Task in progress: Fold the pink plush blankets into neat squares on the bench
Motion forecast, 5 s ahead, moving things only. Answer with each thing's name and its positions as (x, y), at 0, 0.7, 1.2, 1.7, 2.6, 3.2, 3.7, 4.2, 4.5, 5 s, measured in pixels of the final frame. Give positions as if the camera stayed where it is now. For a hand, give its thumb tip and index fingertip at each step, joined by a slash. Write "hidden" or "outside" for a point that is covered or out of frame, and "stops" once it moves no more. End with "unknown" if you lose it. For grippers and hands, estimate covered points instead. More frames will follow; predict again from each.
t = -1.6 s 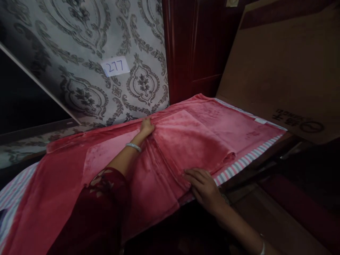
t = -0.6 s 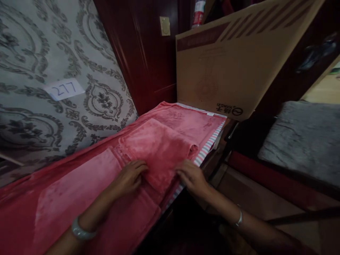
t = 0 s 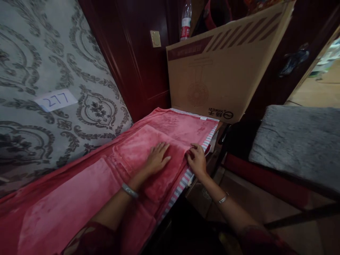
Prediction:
pink plush blanket: (125, 181) (124, 181) (126, 184) (126, 185) (134, 185) (134, 187) (129, 195) stops
left hand: (168, 158)/(168, 146) (171, 164)/(172, 152) (142, 149)/(134, 142) (139, 152)/(132, 148) (141, 150)/(131, 145) (142, 150)/(131, 146) (118, 152)/(119, 151) (115, 154)/(117, 154) (116, 152)/(117, 153) (115, 154)/(117, 153)
right hand: (189, 153)/(187, 151) (194, 152)/(189, 146) (191, 146)/(185, 136) (173, 153)/(172, 143) (146, 141)/(146, 136) unknown

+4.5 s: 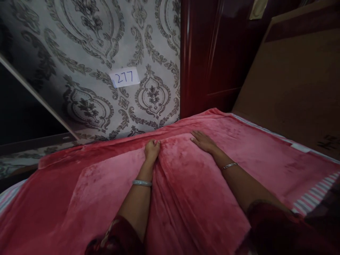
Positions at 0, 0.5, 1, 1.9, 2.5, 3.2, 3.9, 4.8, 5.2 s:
pink plush blanket: (158, 195) (158, 194) (158, 188) (157, 190) (160, 187) (162, 189) (152, 193) (155, 193) (158, 191)
left hand: (157, 142)/(158, 144) (155, 144)/(157, 144) (157, 142)/(157, 144) (156, 140)/(154, 136) (187, 152)/(184, 141) outside/(238, 238) (188, 192)/(183, 167) (171, 174)/(168, 157) (172, 176)/(168, 159)
right hand: (189, 138)/(189, 132) (189, 137)/(190, 132) (177, 140)/(176, 131) (192, 152)/(191, 140) (229, 159)/(226, 150) (232, 192)/(224, 172) (189, 165)/(185, 149) (181, 141)/(180, 135) (192, 134)/(192, 130)

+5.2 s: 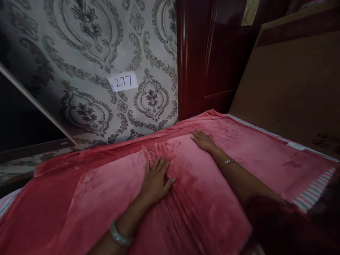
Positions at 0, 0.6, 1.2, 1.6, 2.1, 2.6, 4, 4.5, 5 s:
pink plush blanket: (159, 195) (158, 190) (156, 190) (159, 191) (163, 190) (168, 197) (163, 217) (160, 227) (160, 210)
left hand: (174, 178)/(169, 162) (175, 158)/(164, 147) (174, 158)/(164, 147) (175, 156)/(164, 146) outside/(233, 220) (171, 236)/(177, 205) outside outside (75, 209)/(83, 186)
right hand: (192, 136)/(192, 132) (192, 137)/(192, 134) (194, 135)/(195, 130) (224, 164)/(223, 152) (240, 186)/(238, 168) (243, 186)/(239, 169) outside outside outside

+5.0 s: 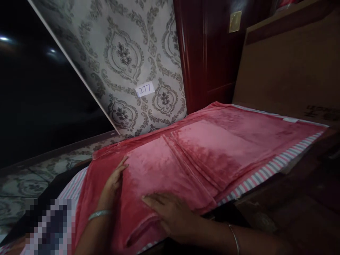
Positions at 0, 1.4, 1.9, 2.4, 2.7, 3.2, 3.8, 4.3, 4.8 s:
pink plush blanket: (181, 164) (220, 146) (215, 153) (215, 154) (219, 145) (183, 150) (174, 160) (174, 161) (172, 160)
right hand: (156, 222)/(141, 200) (264, 140)/(261, 144) (263, 145)/(264, 141) (260, 145)/(258, 142) (269, 141)/(267, 137) (231, 108)/(228, 102) (223, 164)/(214, 162) (216, 160)/(209, 148) (174, 140)/(173, 133)

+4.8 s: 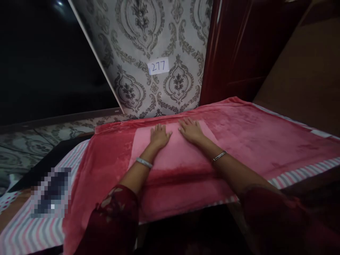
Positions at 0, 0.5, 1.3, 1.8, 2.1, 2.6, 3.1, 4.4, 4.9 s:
left hand: (170, 131)/(165, 125) (170, 136)/(164, 130) (151, 137)/(146, 132) (151, 135)/(146, 131) (159, 142)/(153, 132) (173, 178)/(175, 159) (168, 174)/(173, 158) (136, 178)/(132, 172) unknown
right hand: (180, 129)/(179, 122) (181, 134)/(181, 127) (192, 131)/(193, 126) (192, 130)/(193, 125) (189, 137)/(187, 129) (183, 162)/(178, 150) (203, 155)/(202, 144) (228, 169)/(225, 164) (236, 169)/(235, 169)

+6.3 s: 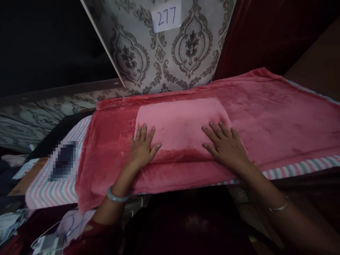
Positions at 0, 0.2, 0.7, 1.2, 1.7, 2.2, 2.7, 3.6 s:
left hand: (159, 143)/(153, 129) (159, 145)/(153, 131) (158, 135)/(153, 122) (162, 108)/(156, 102) (162, 110)/(157, 105) (153, 108)/(149, 105) (153, 107)/(148, 102) (190, 155)/(193, 137)
right hand: (203, 142)/(202, 126) (203, 143)/(203, 127) (201, 129)/(200, 119) (190, 107)/(191, 101) (190, 108)/(191, 103) (191, 108)/(192, 102) (191, 108)/(191, 102) (183, 112)/(178, 105)

